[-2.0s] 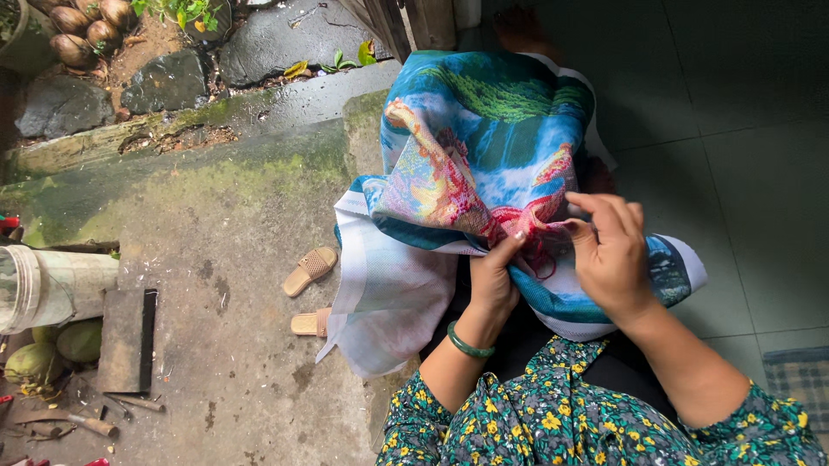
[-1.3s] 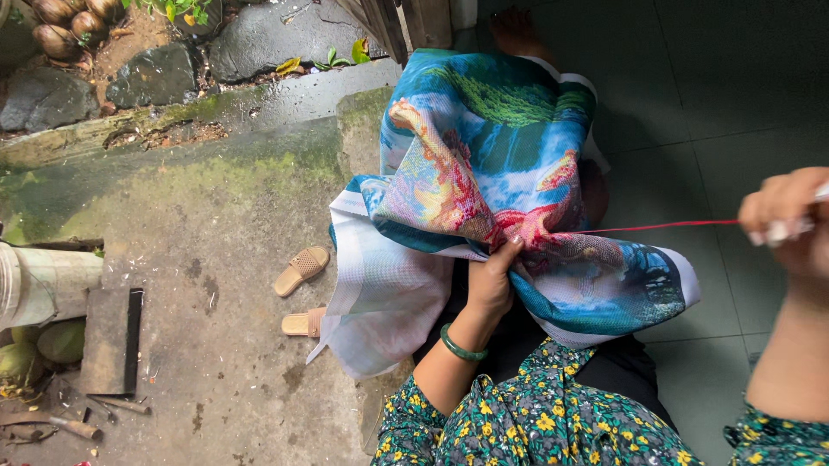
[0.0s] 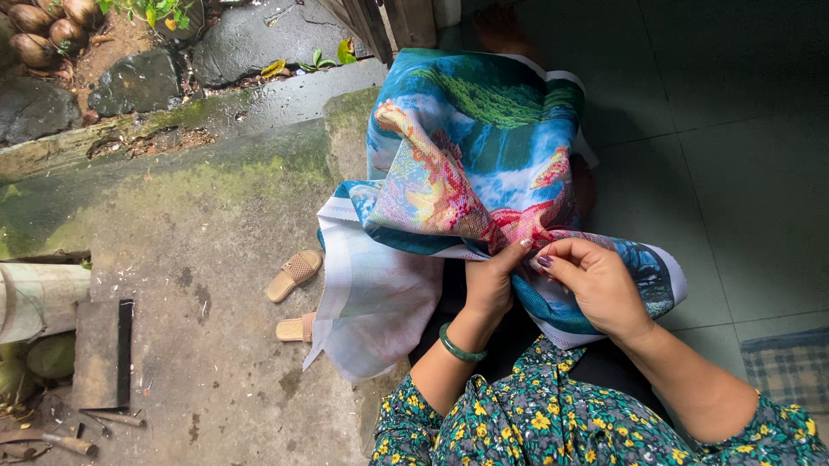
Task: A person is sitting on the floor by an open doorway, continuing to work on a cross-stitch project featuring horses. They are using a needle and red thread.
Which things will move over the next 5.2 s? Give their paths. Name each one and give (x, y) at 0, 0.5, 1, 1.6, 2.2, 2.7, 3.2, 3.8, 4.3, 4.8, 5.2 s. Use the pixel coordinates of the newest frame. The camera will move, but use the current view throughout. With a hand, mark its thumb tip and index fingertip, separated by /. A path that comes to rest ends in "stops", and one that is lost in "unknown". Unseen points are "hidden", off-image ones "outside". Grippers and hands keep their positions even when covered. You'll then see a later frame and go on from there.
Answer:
needle with red thread: (534, 258) (533, 252) (532, 250) (531, 249) (533, 248) (533, 246) (532, 244) (532, 243) (537, 242) stops
left hand: (535, 236)/(513, 214) (536, 234)/(514, 215) (532, 233)/(513, 218) (529, 231)/(513, 218) (532, 232)/(517, 221) (532, 232)/(519, 223) (533, 225)/(514, 212) stops

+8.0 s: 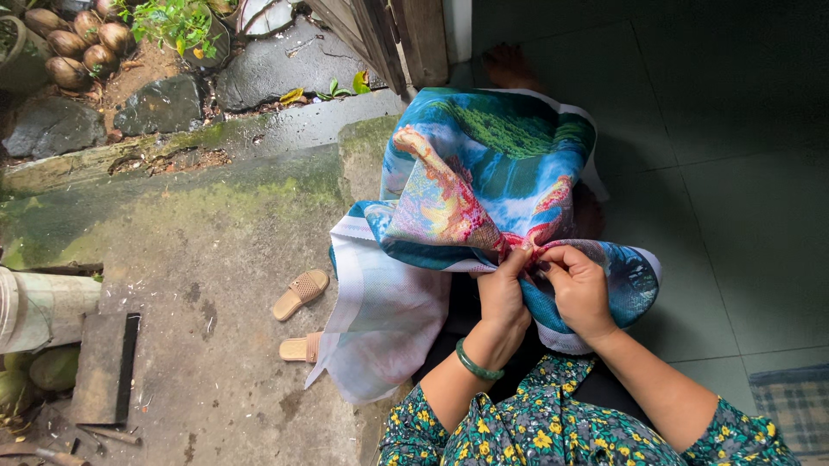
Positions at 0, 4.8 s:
printed cross-stitch fabric: (482, 229) (459, 231)
left hand: (530, 243)/(511, 237) (496, 244)/(484, 238)

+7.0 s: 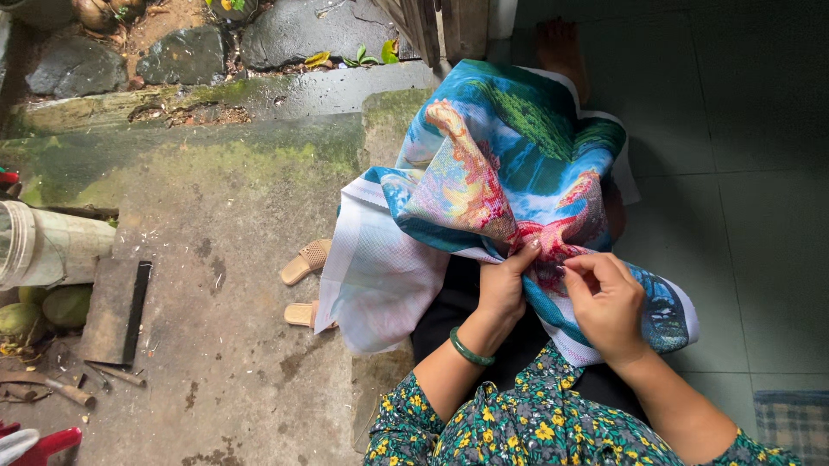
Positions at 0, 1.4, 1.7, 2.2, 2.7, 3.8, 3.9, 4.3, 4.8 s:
needle with red thread: (561, 263) (559, 270) (556, 267) (558, 257) (559, 257) (559, 254) (559, 254) (559, 252) (568, 246)
left hand: (540, 237)/(523, 226) (554, 232)/(538, 218) (556, 236)/(536, 218) (562, 242)/(541, 224) (564, 243)/(544, 227) (554, 241)/(537, 231) (554, 241)/(537, 231) (555, 242)/(539, 232) (531, 234)/(516, 222)
right hand: (564, 267)/(563, 262) (570, 271)/(567, 268) (565, 269)/(563, 264) (563, 265)/(563, 253) (567, 267)/(564, 254) (562, 257)/(560, 255) (562, 255)/(561, 253) (564, 253)/(563, 254) (590, 247)/(592, 228)

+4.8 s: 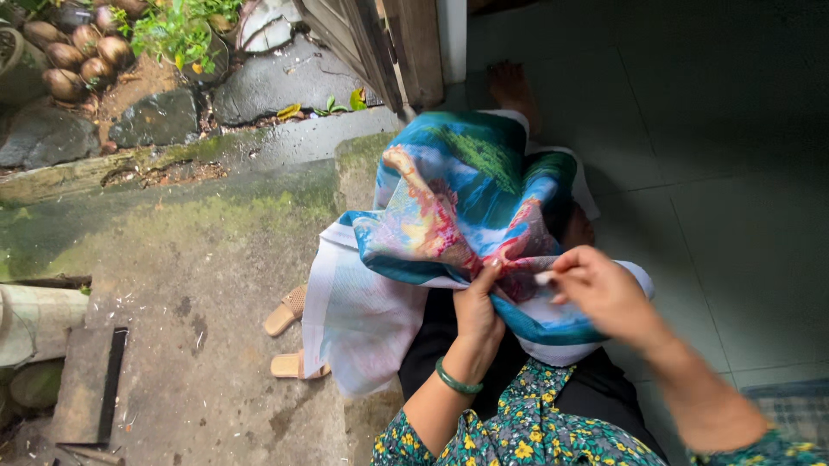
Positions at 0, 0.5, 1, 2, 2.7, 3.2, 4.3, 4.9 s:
needle with red thread: (538, 269) (510, 185) (520, 259) (588, 249) (601, 232) (523, 296) (522, 283) (523, 281)
left hand: (502, 261)/(487, 251) (507, 266)/(488, 248) (524, 272)/(505, 249) (508, 274)/(495, 248) (508, 275)/(495, 251) (516, 271)/(497, 252) stops
right hand: (558, 268)/(557, 250) (525, 175)/(508, 168) (527, 259)/(522, 260) (624, 261)/(618, 251) (627, 215)/(617, 205) (534, 299)/(528, 294) (536, 294)/(530, 277) (537, 292)/(532, 277)

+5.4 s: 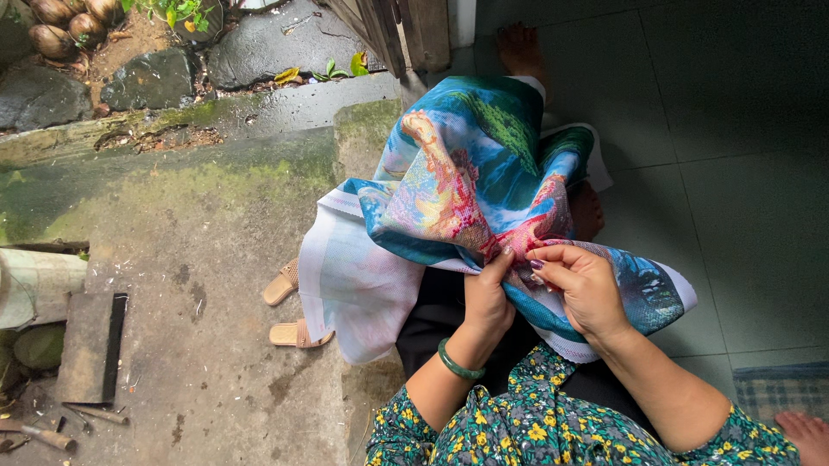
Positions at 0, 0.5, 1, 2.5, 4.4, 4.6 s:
printed cross-stitch fabric: (471, 220) (474, 219) (474, 218) (454, 226) (478, 212) (485, 224)
needle with red thread: (523, 258) (526, 256) (529, 254) (498, 260) hidden hidden
left hand: (513, 243)/(499, 228) (514, 246)/(499, 230) (520, 245)/(505, 230) (479, 258)/(467, 241) (350, 287)/(344, 250) (388, 348)/(362, 330)
right hand: (535, 267)/(531, 253) (537, 266)/(534, 253) (538, 263)/(536, 249) (506, 267)/(504, 257) (735, 238)/(721, 228) unknown

